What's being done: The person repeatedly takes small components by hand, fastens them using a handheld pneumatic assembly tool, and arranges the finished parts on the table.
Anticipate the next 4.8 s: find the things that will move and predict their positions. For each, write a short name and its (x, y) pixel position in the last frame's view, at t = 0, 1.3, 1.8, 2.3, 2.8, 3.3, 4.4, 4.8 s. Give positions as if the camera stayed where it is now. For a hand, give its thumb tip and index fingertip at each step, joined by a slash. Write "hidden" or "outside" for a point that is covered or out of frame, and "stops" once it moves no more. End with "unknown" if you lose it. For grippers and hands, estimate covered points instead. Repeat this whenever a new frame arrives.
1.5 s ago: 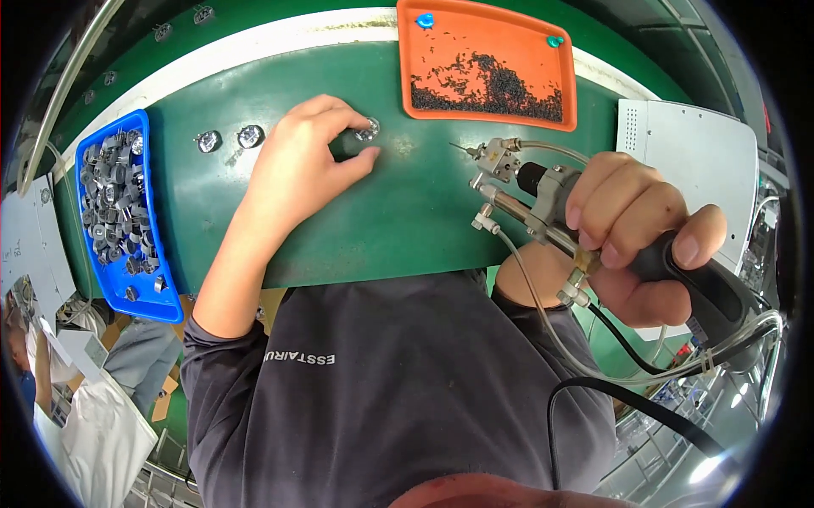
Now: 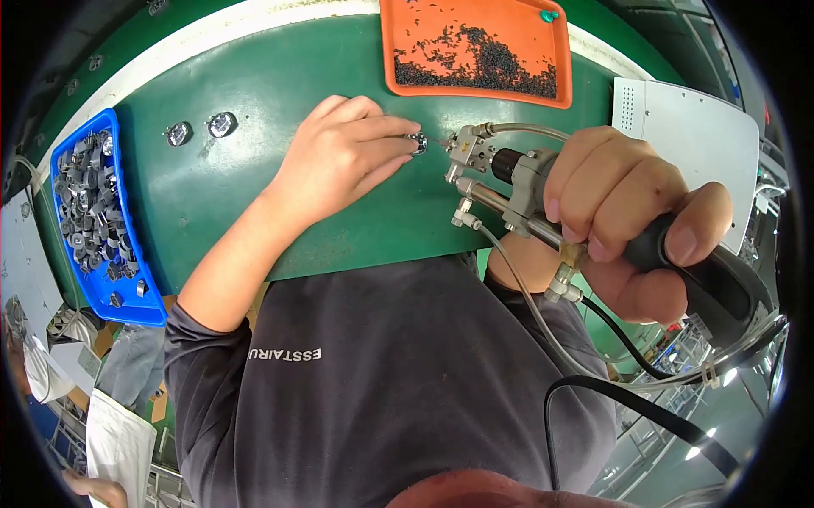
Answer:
handheld pneumatic screwdriver: (537, 185) (554, 206) (623, 246) (620, 217) (624, 204) (636, 193) (604, 211) (596, 197)
small round metal component: outside outside outside outside (295, 96) stops
small round metal component: (127, 21) (127, 21) (127, 21) (156, 34) (188, 51) (223, 70) (225, 84) (225, 84)
left hand: (401, 157)/(407, 144) (411, 166)/(415, 150) (400, 106)/(411, 90) outside outside (234, 61)/(248, 27) (222, 4)/outside (151, 61)/(159, 32)
right hand: (671, 343)/(683, 262) (689, 364)/(706, 292) (683, 397)/(722, 342) (688, 332)/(706, 275) (678, 327)/(701, 272) (690, 325)/(715, 262) (688, 328)/(713, 262) (707, 324)/(733, 263)

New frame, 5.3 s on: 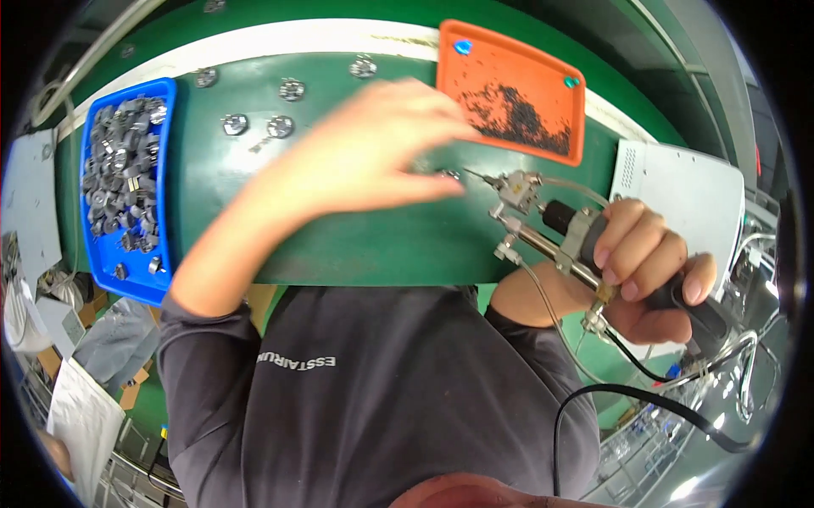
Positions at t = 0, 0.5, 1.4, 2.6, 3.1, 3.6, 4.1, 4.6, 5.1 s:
handheld pneumatic screwdriver: (582, 235) (621, 257) (592, 232) (536, 214) (560, 235) (598, 228) (594, 232) (581, 227) (556, 213)
small round metal component: (214, 5) (214, 5) (214, 5) (214, 5) (214, 5) (214, 5) outside (452, 176) (455, 175)
left hand: (444, 163)/(460, 128) (481, 139)/(485, 130) (436, 188)/(444, 176) (443, 185)/(447, 174) (439, 186)/(442, 173) (93, 181)/(86, 179) outside (432, 184)/(433, 173) (440, 188)/(438, 177)
right hand: (677, 354)/(701, 292) (680, 383)/(712, 331) (694, 340)/(704, 279) (640, 323)/(638, 262) (654, 348)/(681, 287) (676, 347)/(697, 291) (683, 339)/(705, 280) (677, 344)/(693, 273) (666, 325)/(664, 258)

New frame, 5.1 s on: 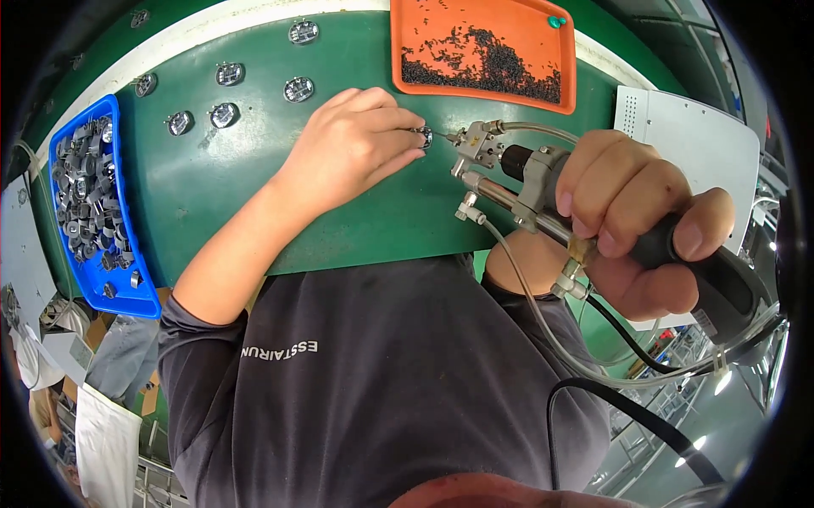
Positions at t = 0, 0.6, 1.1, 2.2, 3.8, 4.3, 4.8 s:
handheld pneumatic screwdriver: (544, 182) (538, 183) (568, 228) (604, 236) (538, 180) (540, 183) (517, 178)
right hand: (684, 331)/(690, 250) (674, 347)/(690, 264) (668, 404)/(700, 341) (694, 406)/(725, 354) (683, 340)/(688, 255) (682, 341)/(687, 260) (658, 290)/(659, 219)

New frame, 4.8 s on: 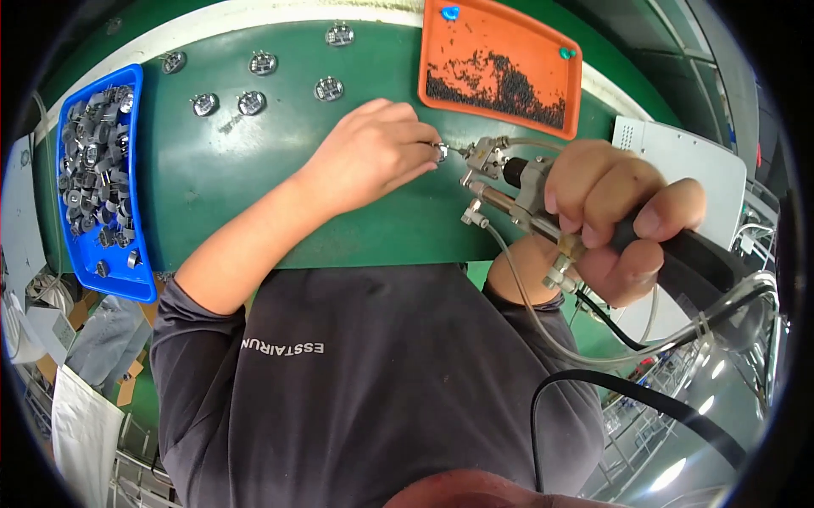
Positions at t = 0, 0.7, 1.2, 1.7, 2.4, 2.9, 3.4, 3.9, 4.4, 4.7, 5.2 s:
handheld pneumatic screwdriver: (539, 185) (566, 206) (544, 206) (513, 205) (604, 215) (626, 197) (629, 210) (624, 198) (606, 207) (601, 195) (596, 213)
small round metal component: hidden hidden hidden outside outside (391, 2) (384, 46) stops
small round metal component: hidden hidden hidden hidden outside outside outside outside (386, 103) stops
small round metal component: hidden hidden hidden hidden hidden outside outside outside outside (263, 2) (266, 23)
left hand: (427, 163)/(428, 152) (423, 157)/(429, 145) (423, 159)/(430, 146) (427, 162)/(427, 151) (155, 52)/(144, 47) (394, 6)/outside outside (392, 107)/(410, 80) outside (272, 20)/outside outside
right hand: (655, 282)/(654, 226) (694, 329)/(698, 263) (669, 342)/(668, 267) (644, 294)/(642, 231) (650, 328)/(688, 275) (672, 301)/(686, 251) (660, 314)/(682, 258) (670, 301)/(685, 247) (661, 299)/(675, 246) (658, 289)/(674, 238) (673, 326)/(693, 265)

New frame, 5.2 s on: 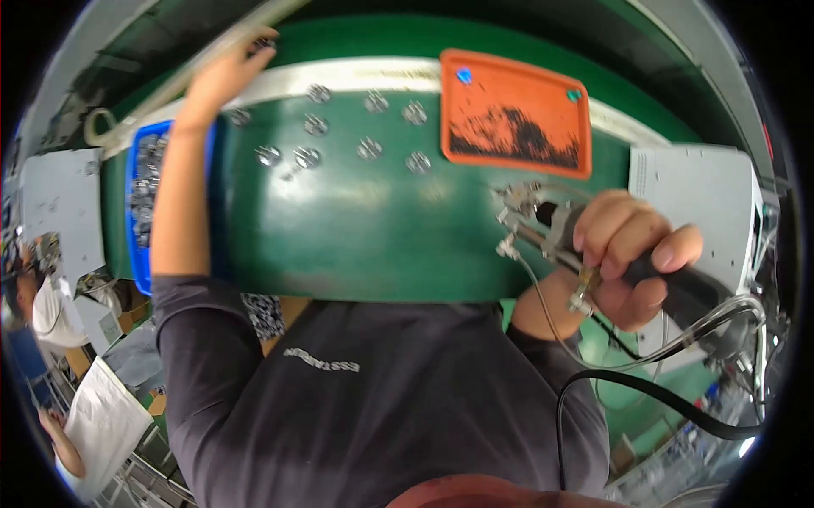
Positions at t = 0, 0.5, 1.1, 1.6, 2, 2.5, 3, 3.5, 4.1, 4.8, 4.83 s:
handheld pneumatic screwdriver: (565, 226) (560, 234) (536, 222) (522, 220) (568, 238) (561, 231) (576, 234) (592, 239) (617, 272) (594, 239) (594, 239)
small round metal component: (263, 44) (455, 199) (455, 195) (456, 197) (456, 199) (459, 201) (463, 201) (462, 203) (462, 209) (471, 195) (472, 196)
left hand: (265, 56)/(267, 40) (451, 217)/(455, 206) (456, 213)/(454, 202) (457, 212)/(455, 202) (454, 213)/(458, 202) (455, 215)/(460, 204) (456, 215)/(460, 203) (454, 217)/(459, 204) (481, 191)/(484, 181) (458, 222)/(464, 209) (456, 221)/(463, 208)
right hand: (653, 316)/(667, 256) (671, 327)/(669, 263) (646, 321)/(636, 253) (632, 286)/(620, 232) (678, 319)/(682, 258) (677, 318)/(663, 256) (684, 327)/(678, 259) (700, 333)/(707, 249) (691, 390)/(708, 331) (697, 335)/(695, 271) (697, 335)/(698, 271)

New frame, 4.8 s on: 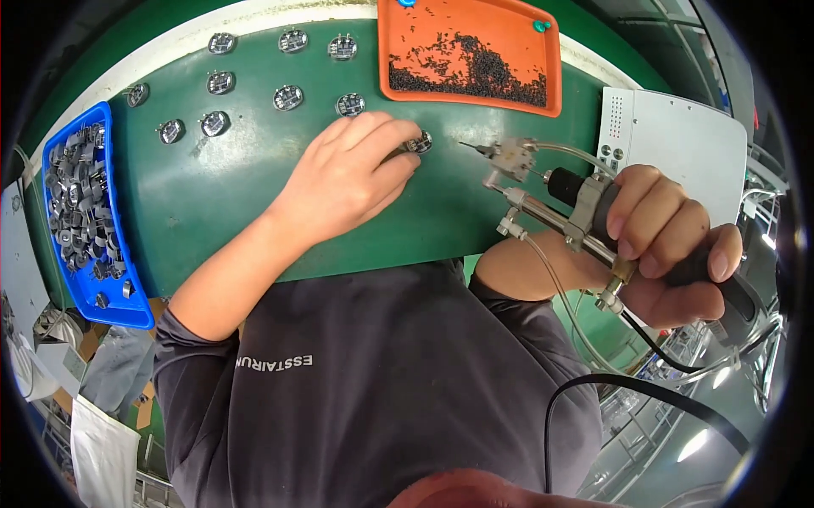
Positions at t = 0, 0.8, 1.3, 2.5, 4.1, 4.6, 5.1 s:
handheld pneumatic screwdriver: (593, 206) (532, 205) (517, 200) (507, 228) (575, 217) (573, 211) (541, 198)
right hand: (709, 334)/(724, 269) (669, 360)/(678, 281) (662, 358)/(662, 275) (630, 329)/(650, 261) (683, 345)/(709, 279) (681, 347)/(701, 280) (676, 336)/(679, 260)

